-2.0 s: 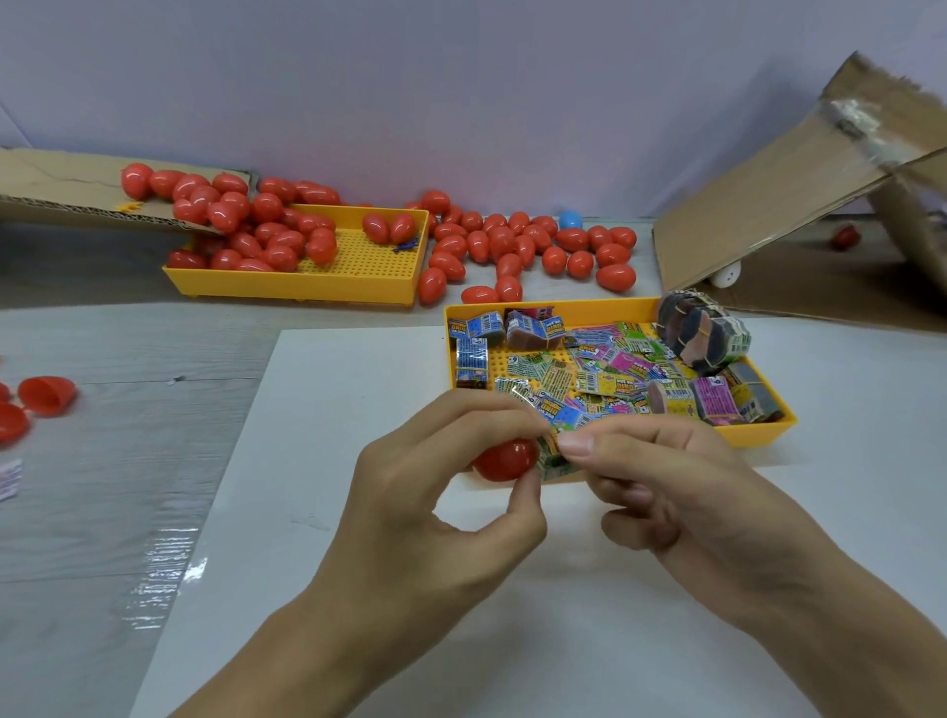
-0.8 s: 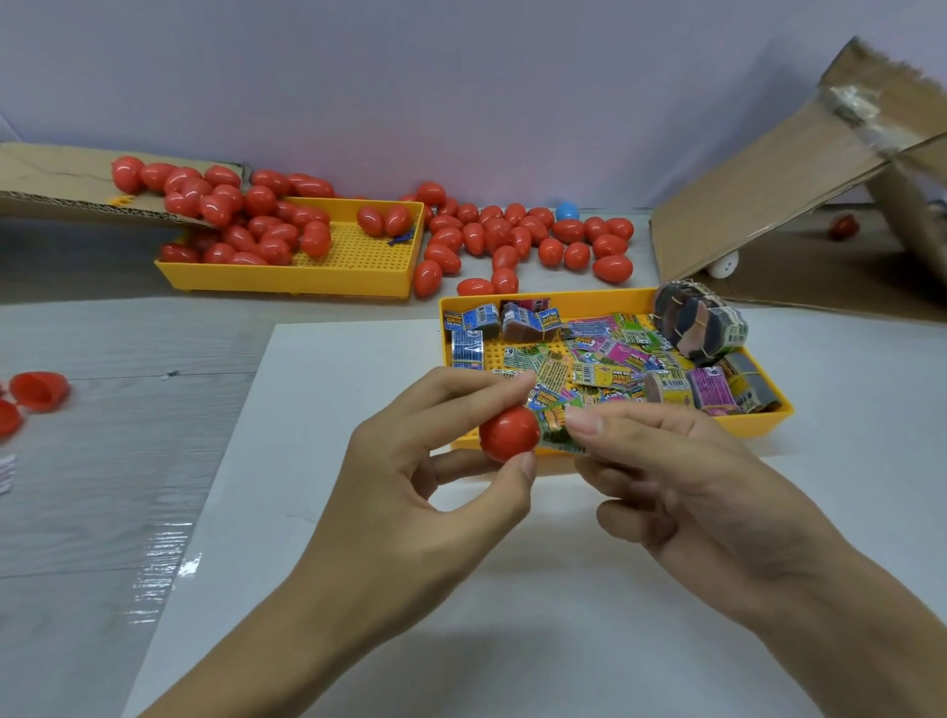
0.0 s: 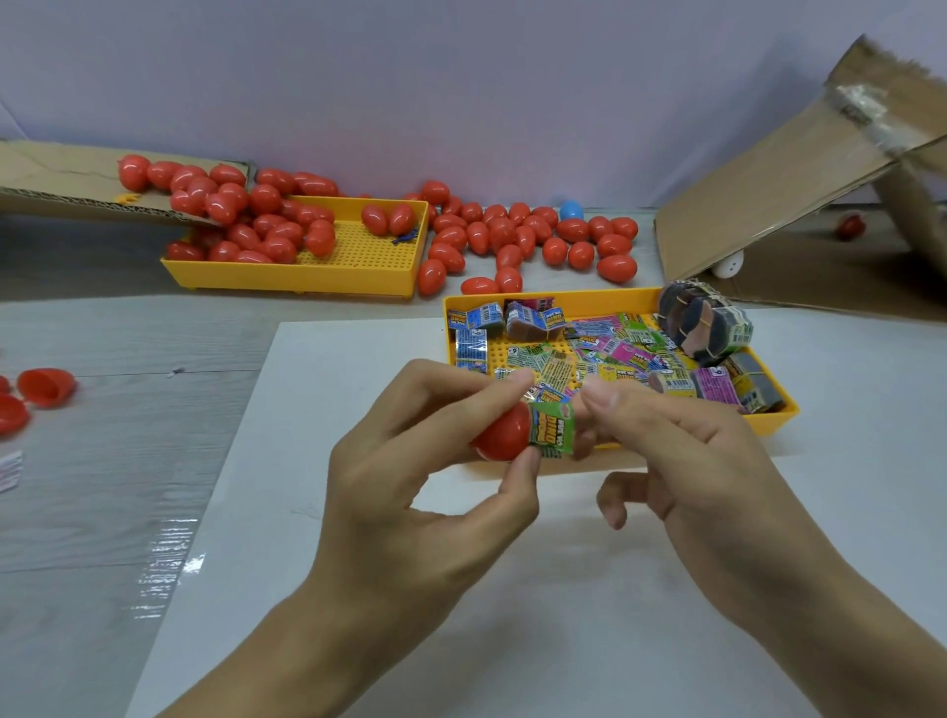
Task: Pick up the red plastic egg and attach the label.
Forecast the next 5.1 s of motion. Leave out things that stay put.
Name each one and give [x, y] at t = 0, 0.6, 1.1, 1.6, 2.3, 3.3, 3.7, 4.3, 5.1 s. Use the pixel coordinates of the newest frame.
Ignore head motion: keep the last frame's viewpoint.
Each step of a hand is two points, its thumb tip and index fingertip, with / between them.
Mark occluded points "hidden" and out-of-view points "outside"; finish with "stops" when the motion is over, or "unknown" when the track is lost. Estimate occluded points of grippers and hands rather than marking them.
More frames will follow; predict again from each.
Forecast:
red plastic egg: [503, 431] [499, 409] [543, 441] [553, 449] [550, 442] [557, 445] [556, 446] [545, 419] [538, 420]
green sleeve label: [552, 429] [547, 409] [585, 453] [587, 460] [582, 461] [585, 459] [580, 462] [550, 419] [543, 417]
left hand: [527, 447]/[523, 362] [524, 434]/[505, 364] [556, 464]/[544, 387] [563, 476]/[555, 386] [558, 466]/[568, 375] [560, 478]/[550, 384] [561, 473]/[560, 387] [548, 454]/[537, 407] [549, 454]/[529, 394]
right hand: [594, 398]/[549, 444] [590, 382]/[543, 402] [585, 440]/[599, 420] [575, 439]/[582, 425] [563, 414]/[535, 410] [582, 420]/[526, 424] [576, 419]/[527, 429] [531, 486]/[558, 347] [570, 454]/[546, 405]

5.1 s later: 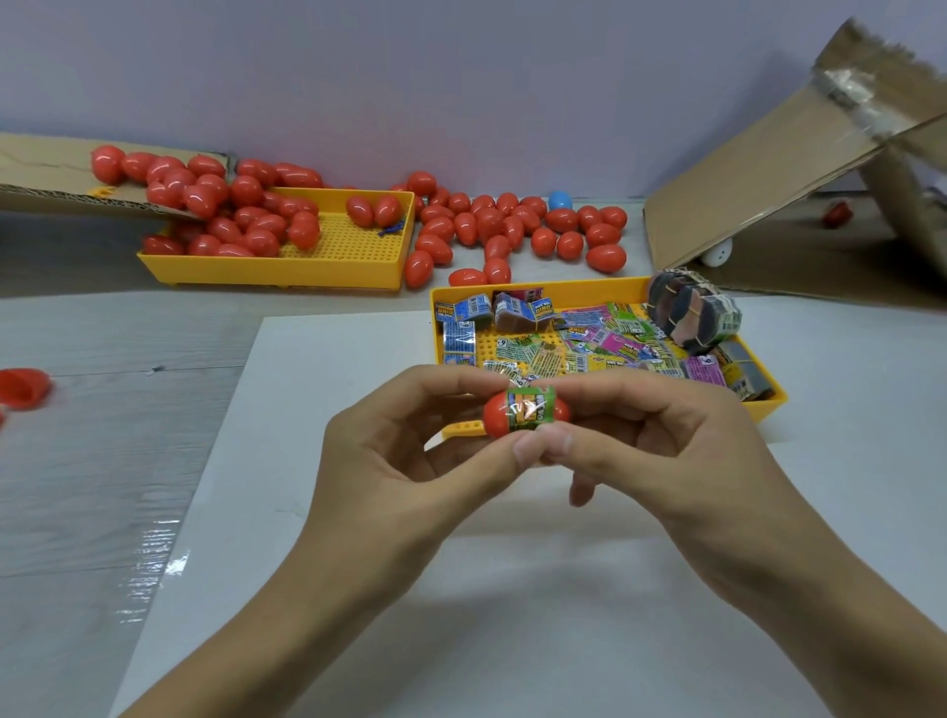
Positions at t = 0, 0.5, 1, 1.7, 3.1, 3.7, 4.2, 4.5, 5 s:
red plastic egg: [525, 412] outside hidden hidden hidden hidden hidden hidden hidden
green sleeve label: [530, 409] outside hidden hidden hidden hidden hidden hidden hidden
red plastic egg: hidden hidden hidden hidden [536, 395] [518, 420] [508, 406] [492, 404] [504, 401]
right hand: [558, 446]/[534, 396] outside [719, 236]/[690, 225] [520, 412]/[500, 417] [560, 322]/[530, 416] [529, 366]/[522, 450] [524, 394]/[498, 413] [514, 403]/[498, 435] [533, 399]/[504, 382]

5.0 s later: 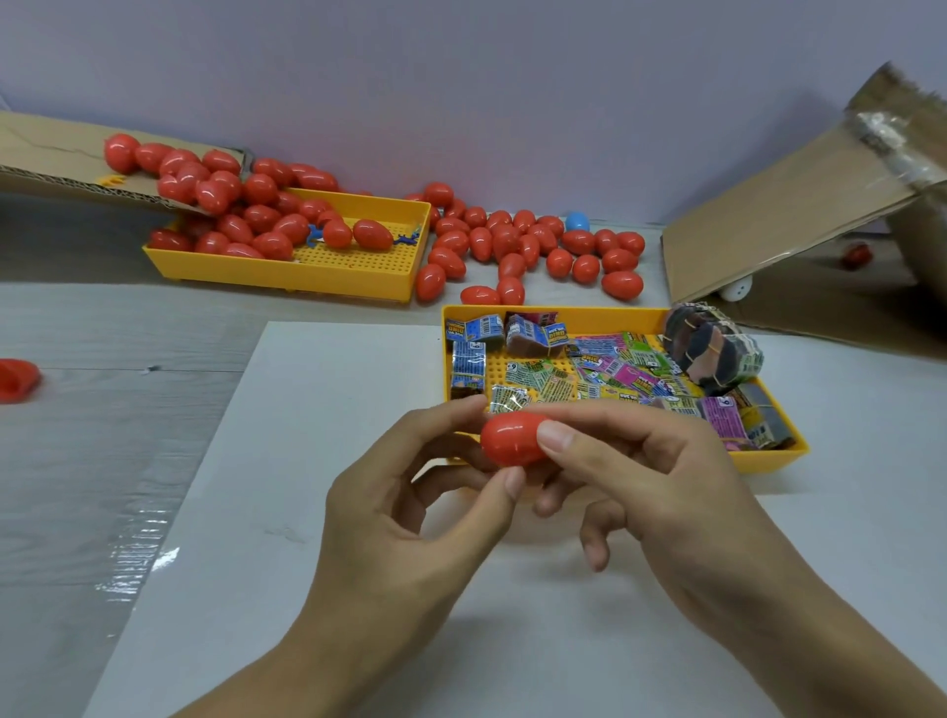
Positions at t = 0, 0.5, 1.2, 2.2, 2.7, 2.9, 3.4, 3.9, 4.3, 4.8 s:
red plastic egg: [516, 438] [516, 439] [470, 433] [459, 424] [454, 429] [454, 429] [471, 427] [481, 448] [485, 458] [482, 457]
blue sleeve label: hidden hidden [559, 422] [520, 450] [515, 466] [516, 470] [542, 424] [530, 441] stops
left hand: [514, 481]/[488, 395] [516, 469]/[508, 401] [483, 467]/[458, 423] [491, 448]/[516, 438] [493, 454]/[494, 457] [501, 451]/[494, 457] [470, 443]/[497, 388] [497, 469]/[508, 397] [503, 479]/[511, 389] [502, 472]/[503, 383]
right hand: [549, 440]/[518, 417] [558, 421]/[537, 429] [563, 441]/[567, 437] [553, 460]/[515, 454] [533, 494]/[527, 459] [532, 498]/[532, 495] [540, 448]/[541, 433] [553, 488]/[530, 465] [549, 495]/[532, 475] [517, 496]/[527, 466]

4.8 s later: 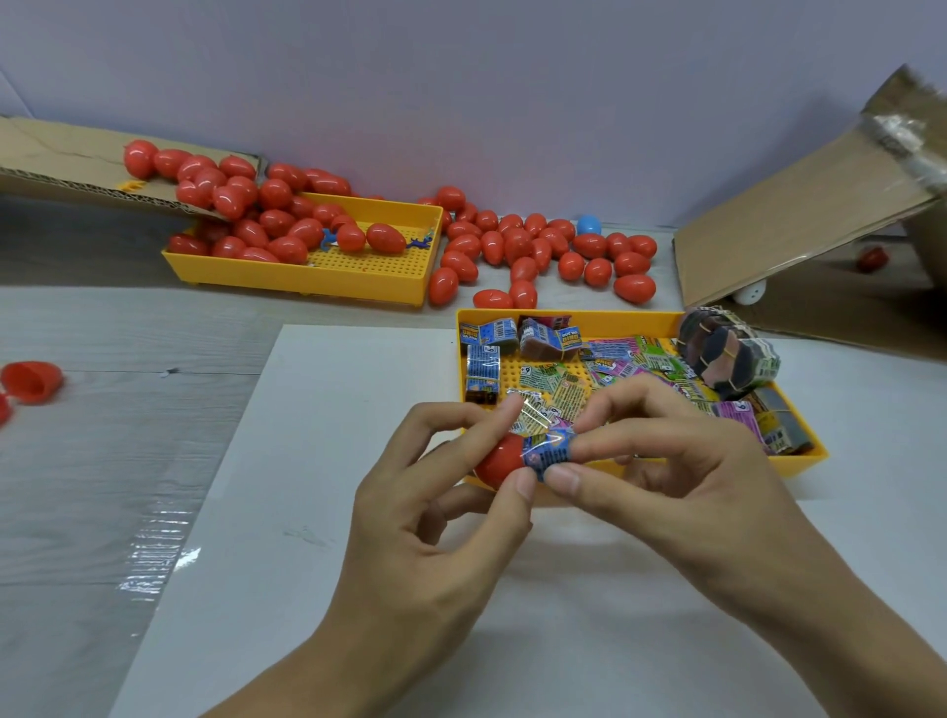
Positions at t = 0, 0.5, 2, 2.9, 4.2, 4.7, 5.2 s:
red plastic egg: [502, 460] [500, 463] [494, 450] [491, 444] [557, 474] [553, 480] [548, 476]
blue sleeve label: [547, 450] [548, 467] [541, 455] [535, 453] [587, 492] [584, 500] [575, 496]
left hand: [522, 475]/[522, 387] [522, 477]/[510, 384] [514, 464]/[506, 411] [505, 463]/[493, 406] [551, 496]/[547, 427] [560, 501]/[556, 421] [552, 493]/[554, 420]
right hand: [539, 500]/[548, 470] [572, 444]/[546, 473] [559, 445]/[547, 432] [590, 442]/[575, 448] [556, 464]/[530, 470] [567, 450]/[522, 475] [569, 459]/[527, 477]

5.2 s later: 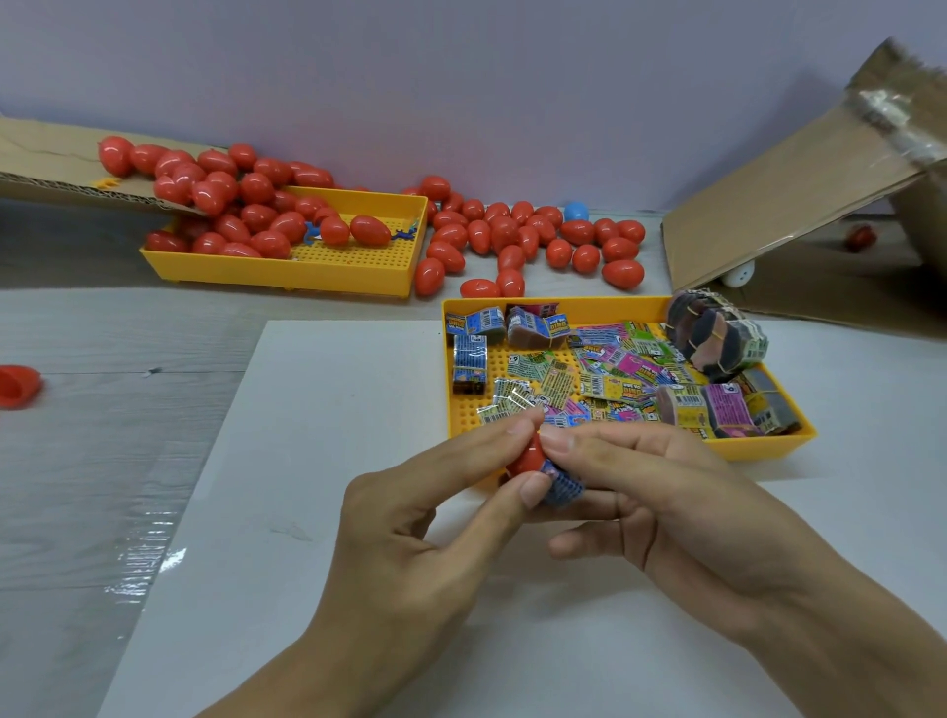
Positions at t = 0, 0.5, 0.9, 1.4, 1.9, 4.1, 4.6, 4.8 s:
red plastic egg: [533, 463] [549, 479] [509, 450] [504, 455] [531, 443] hidden hidden hidden
blue sleeve label: [559, 483] [553, 485] [513, 447] [514, 452] [531, 442] hidden hidden hidden
left hand: [537, 480]/[538, 407] [550, 490]/[539, 387] [513, 466]/[512, 397] [521, 477]/[512, 414] [489, 441]/[504, 427] [530, 459]/[518, 448] [372, 241]/[372, 229] [348, 214]/[355, 173]
right hand: [552, 446]/[511, 465] [546, 432]/[500, 470] [546, 451]/[525, 469] [540, 455]/[527, 467] [540, 477]/[539, 415] [594, 371]/[556, 371] [541, 419]/[504, 431] [528, 416]/[503, 430]

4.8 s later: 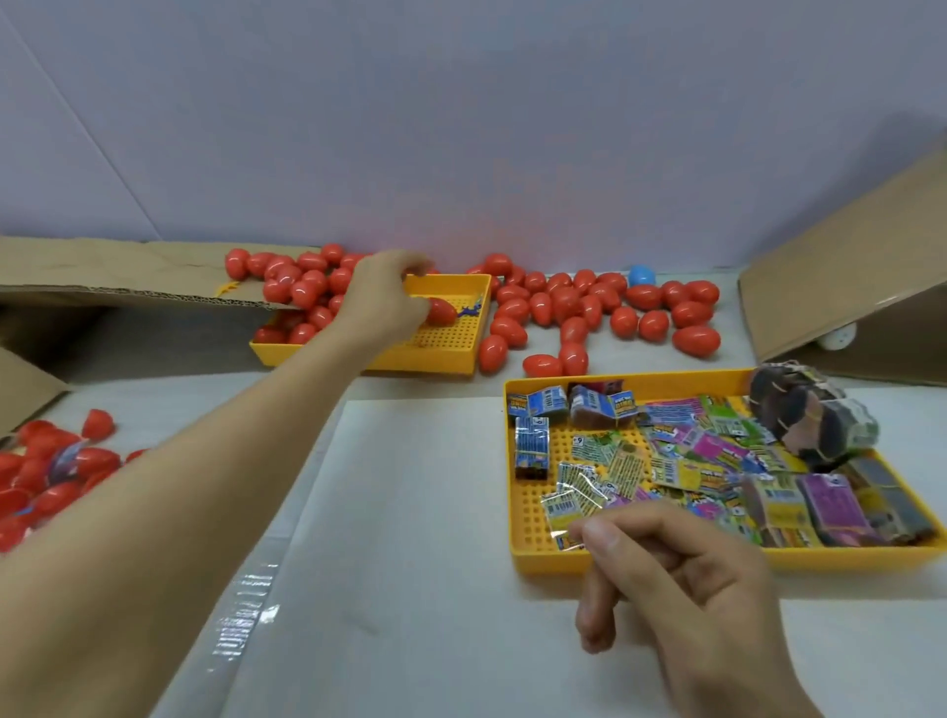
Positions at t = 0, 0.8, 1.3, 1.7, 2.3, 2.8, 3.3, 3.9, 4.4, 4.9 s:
red plastic egg: [438, 312] [583, 441] [616, 561] [607, 557] [579, 537] [579, 530] [584, 542] [568, 531] [547, 526] [552, 534]
left hand: [419, 299]/[425, 262] [594, 488]/[583, 403] [626, 617]/[603, 516] [623, 606]/[597, 512] [588, 580]/[578, 491] [561, 547]/[573, 493] [561, 551]/[578, 498] [545, 545]/[563, 493] [533, 543]/[540, 493] [532, 541]/[560, 485]
right hand: [586, 531]/[563, 536] [640, 494]/[602, 531] [634, 505]/[621, 568] [626, 499]/[612, 564] [602, 551]/[588, 506] [591, 575]/[582, 502] [612, 516]/[597, 523] [709, 478]/[671, 463] [625, 572]/[622, 558] [630, 527]/[632, 454]

